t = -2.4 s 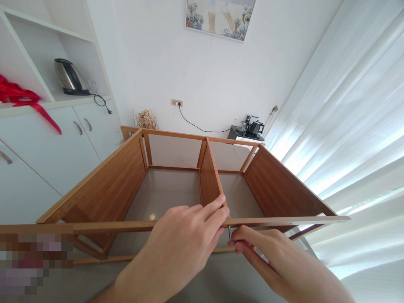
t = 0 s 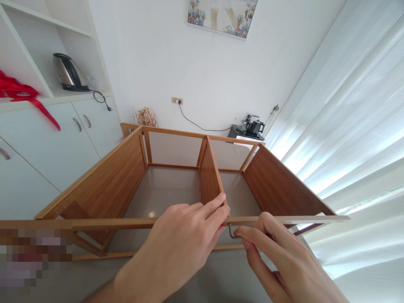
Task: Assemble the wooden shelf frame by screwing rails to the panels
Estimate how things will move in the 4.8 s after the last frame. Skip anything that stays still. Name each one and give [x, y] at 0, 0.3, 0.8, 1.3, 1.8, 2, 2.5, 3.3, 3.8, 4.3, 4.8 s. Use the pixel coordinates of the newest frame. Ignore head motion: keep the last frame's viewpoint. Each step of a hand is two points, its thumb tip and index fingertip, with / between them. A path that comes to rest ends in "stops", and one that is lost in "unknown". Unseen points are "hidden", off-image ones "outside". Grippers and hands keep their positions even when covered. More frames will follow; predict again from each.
L-shaped metal hex key: [232, 236] [232, 235] [231, 236] [231, 225] [233, 237] [232, 239] [231, 237] stops
right hand: [248, 245]/[240, 248] [248, 244]/[241, 248] [247, 243]/[244, 252] [249, 238]/[238, 237] [251, 243]/[246, 251] [251, 242]/[246, 254] [250, 240]/[241, 246] [248, 238]/[240, 244] [247, 242]/[237, 247] [251, 242]/[238, 239] [245, 241]/[236, 244]

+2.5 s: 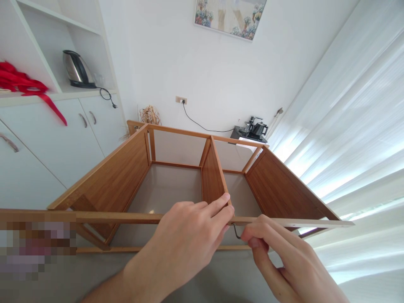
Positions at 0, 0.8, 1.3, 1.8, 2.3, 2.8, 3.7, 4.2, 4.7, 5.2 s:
right hand: [256, 240]/[247, 246] [254, 238]/[245, 243] [253, 242]/[243, 246] [257, 242]/[243, 238] [250, 240]/[242, 243] [249, 241]/[242, 242] [246, 249]/[237, 242] [245, 248]/[238, 238] stops

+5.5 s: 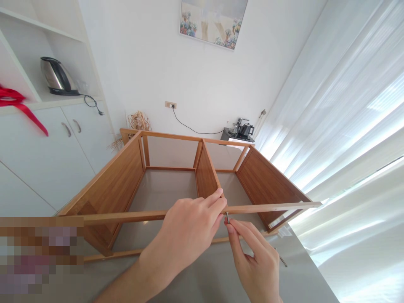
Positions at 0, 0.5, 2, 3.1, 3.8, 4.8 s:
left hand: [217, 212]/[223, 208] [218, 213]/[223, 210] [217, 220]/[227, 200] [215, 213]/[226, 203] stops
right hand: [233, 232]/[226, 222] [230, 229]/[225, 223] [225, 229]/[222, 235] [231, 231]/[230, 220] [232, 230]/[230, 222] [225, 229]/[224, 226]

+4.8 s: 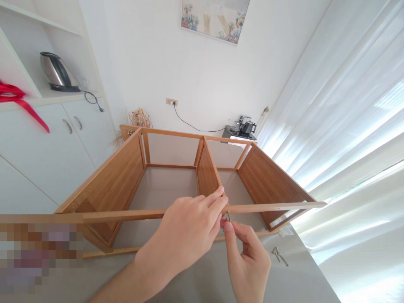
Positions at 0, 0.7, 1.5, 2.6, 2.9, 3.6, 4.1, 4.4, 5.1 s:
right hand: [227, 228]/[225, 226] [226, 228]/[227, 225] [232, 230]/[230, 223] [233, 232]/[230, 225] [236, 232]/[231, 225] [225, 229]/[222, 222] [225, 226]/[222, 225] [224, 234]/[223, 230] [233, 233]/[228, 224]

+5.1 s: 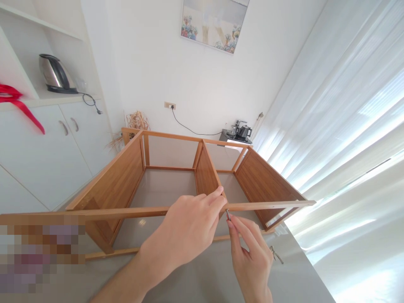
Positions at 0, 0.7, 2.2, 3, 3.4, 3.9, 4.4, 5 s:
left hand: [214, 209]/[226, 203] [213, 211]/[226, 203] [215, 210]/[226, 200] [215, 211]/[227, 196] [219, 217]/[228, 201] stops
right hand: [233, 229]/[228, 219] [235, 229]/[229, 220] [233, 228]/[230, 220] [224, 221]/[220, 221] [225, 219]/[219, 223] [230, 219]/[218, 221] [228, 220]/[216, 225] [229, 229]/[229, 225]

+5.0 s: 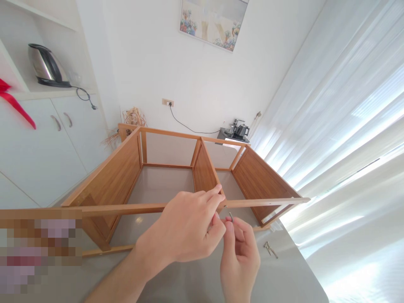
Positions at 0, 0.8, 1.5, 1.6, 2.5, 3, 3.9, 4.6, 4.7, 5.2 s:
L-shaped metal hex key: [231, 216] [227, 210] [226, 208] [226, 208] [227, 212] [229, 222] hidden hidden hidden hidden
left hand: [215, 215]/[226, 198] [218, 205]/[222, 205] [217, 206]/[224, 204] [217, 205]/[223, 204] [214, 208]/[223, 199] [221, 207]/[222, 205] [248, 232]/[243, 220] [223, 283]/[214, 279] [227, 281]/[220, 277] outside/[249, 302]
right hand: [227, 225]/[227, 221] [238, 220]/[231, 211] [239, 218]/[231, 211] [239, 218]/[231, 212] [221, 219]/[230, 221] [225, 231]/[225, 230] [297, 261]/[285, 255] [271, 255]/[268, 253] [271, 255]/[269, 256] [280, 274]/[275, 273]

